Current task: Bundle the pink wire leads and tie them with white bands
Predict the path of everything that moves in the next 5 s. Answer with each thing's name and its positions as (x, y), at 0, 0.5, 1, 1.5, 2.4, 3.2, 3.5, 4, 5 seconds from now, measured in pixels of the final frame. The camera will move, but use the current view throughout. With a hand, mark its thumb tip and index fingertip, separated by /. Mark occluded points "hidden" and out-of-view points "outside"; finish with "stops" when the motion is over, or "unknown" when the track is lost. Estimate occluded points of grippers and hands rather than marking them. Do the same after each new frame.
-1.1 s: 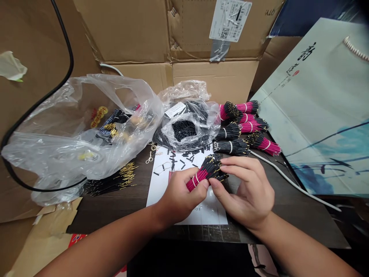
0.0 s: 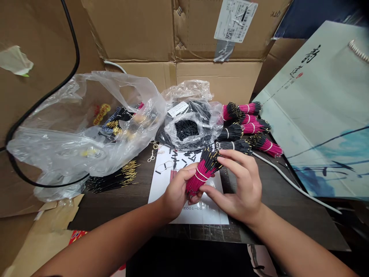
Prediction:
banded bundle of pink wire leads with black tips: (202, 173) (203, 169) (206, 170) (211, 182) (207, 183) (204, 193) (203, 195) (209, 190) (216, 181)
left hand: (196, 168)/(207, 176) (189, 157)/(214, 169) (191, 158)/(218, 173) (191, 163)/(207, 196) (174, 148)/(200, 157) (184, 155)/(211, 151) (182, 155)/(208, 149) (172, 150)/(201, 140) (213, 170)/(214, 175)
right hand: (203, 185)/(218, 159) (196, 195)/(218, 151) (198, 195)/(219, 152) (236, 171)/(225, 135) (215, 167)/(210, 157) (226, 190)/(204, 167) (222, 192)/(204, 167) (228, 172)/(212, 184) (258, 156)/(224, 147)

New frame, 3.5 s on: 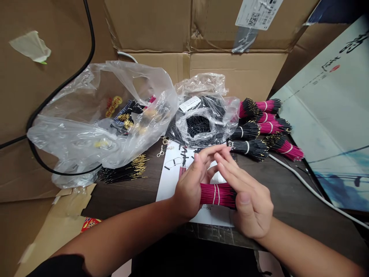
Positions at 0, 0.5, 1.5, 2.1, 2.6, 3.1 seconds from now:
banded bundle of pink wire leads with black tips: (219, 195) (225, 191) (231, 182) (229, 182) (228, 174) (223, 178)
left hand: (196, 152)/(224, 147) (185, 145)/(215, 137) (229, 169)/(228, 175) (239, 184)/(227, 179) (230, 183)/(235, 166) (222, 158)/(222, 169)
right hand: (240, 194)/(221, 166) (247, 173)/(228, 184) (284, 158)/(243, 145) (252, 164)/(226, 147) (261, 151)/(222, 155) (247, 169)/(226, 164)

